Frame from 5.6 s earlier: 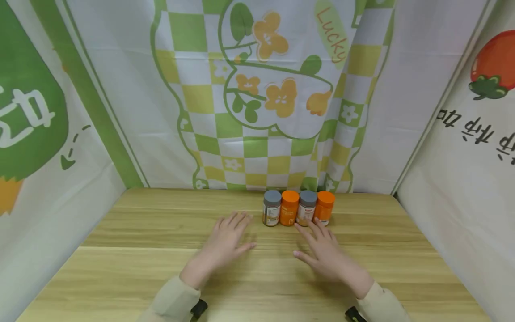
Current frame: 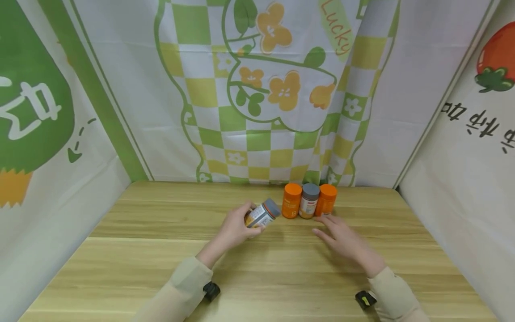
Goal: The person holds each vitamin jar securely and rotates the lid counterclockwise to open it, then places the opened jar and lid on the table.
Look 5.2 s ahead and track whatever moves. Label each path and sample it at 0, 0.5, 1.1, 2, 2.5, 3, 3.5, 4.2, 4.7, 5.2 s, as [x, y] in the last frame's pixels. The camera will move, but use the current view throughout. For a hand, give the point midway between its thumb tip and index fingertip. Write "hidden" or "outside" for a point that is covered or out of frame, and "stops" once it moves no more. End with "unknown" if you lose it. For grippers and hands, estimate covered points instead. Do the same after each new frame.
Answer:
gray vitamin jar with white label: [259, 217] [262, 221] [266, 224] [270, 226] [272, 229] [273, 231] stops
gray jar lid: [272, 207] [276, 213] [282, 216] [286, 220] [288, 222] [291, 223] stops
left hand: [255, 219] [257, 224] [263, 225] [267, 229] [269, 232] stops
right hand: [305, 222] [295, 221] [285, 215] [280, 213] [277, 215] [278, 216] stops

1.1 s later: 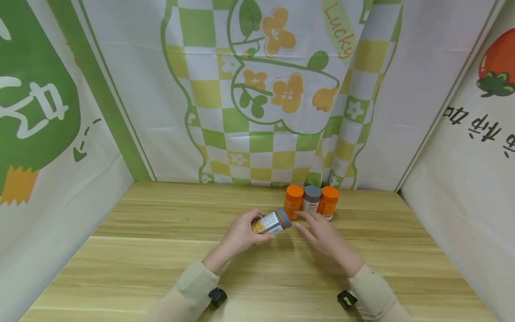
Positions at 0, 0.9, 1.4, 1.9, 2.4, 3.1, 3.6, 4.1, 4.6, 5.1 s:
gray vitamin jar with white label: [268, 224] [272, 227] [274, 230] stops
gray jar lid: [284, 217] [288, 221] [290, 224] [293, 224] stops
left hand: [265, 226] [269, 230] [271, 232] stops

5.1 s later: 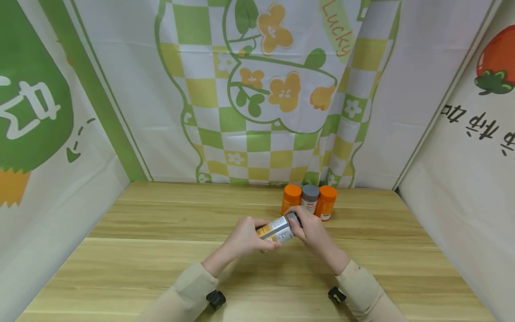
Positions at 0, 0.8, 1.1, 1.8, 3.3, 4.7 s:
right hand: [280, 216] [281, 217] [281, 216] [281, 212] [279, 217] [283, 227]

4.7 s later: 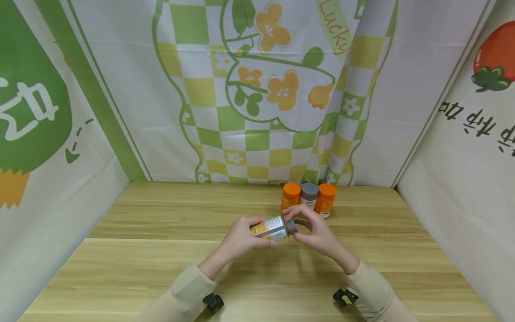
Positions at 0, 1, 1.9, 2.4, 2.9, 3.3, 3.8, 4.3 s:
right hand: [283, 226] [281, 212] [281, 212] [280, 213] [280, 215] [280, 217] [282, 220] [283, 225]

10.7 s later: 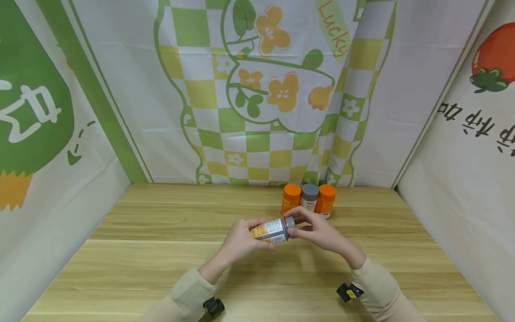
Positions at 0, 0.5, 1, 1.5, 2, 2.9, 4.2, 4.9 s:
right hand: [279, 222] [280, 225] [282, 228] [283, 231] [284, 232] [281, 218] [280, 222] [283, 215]

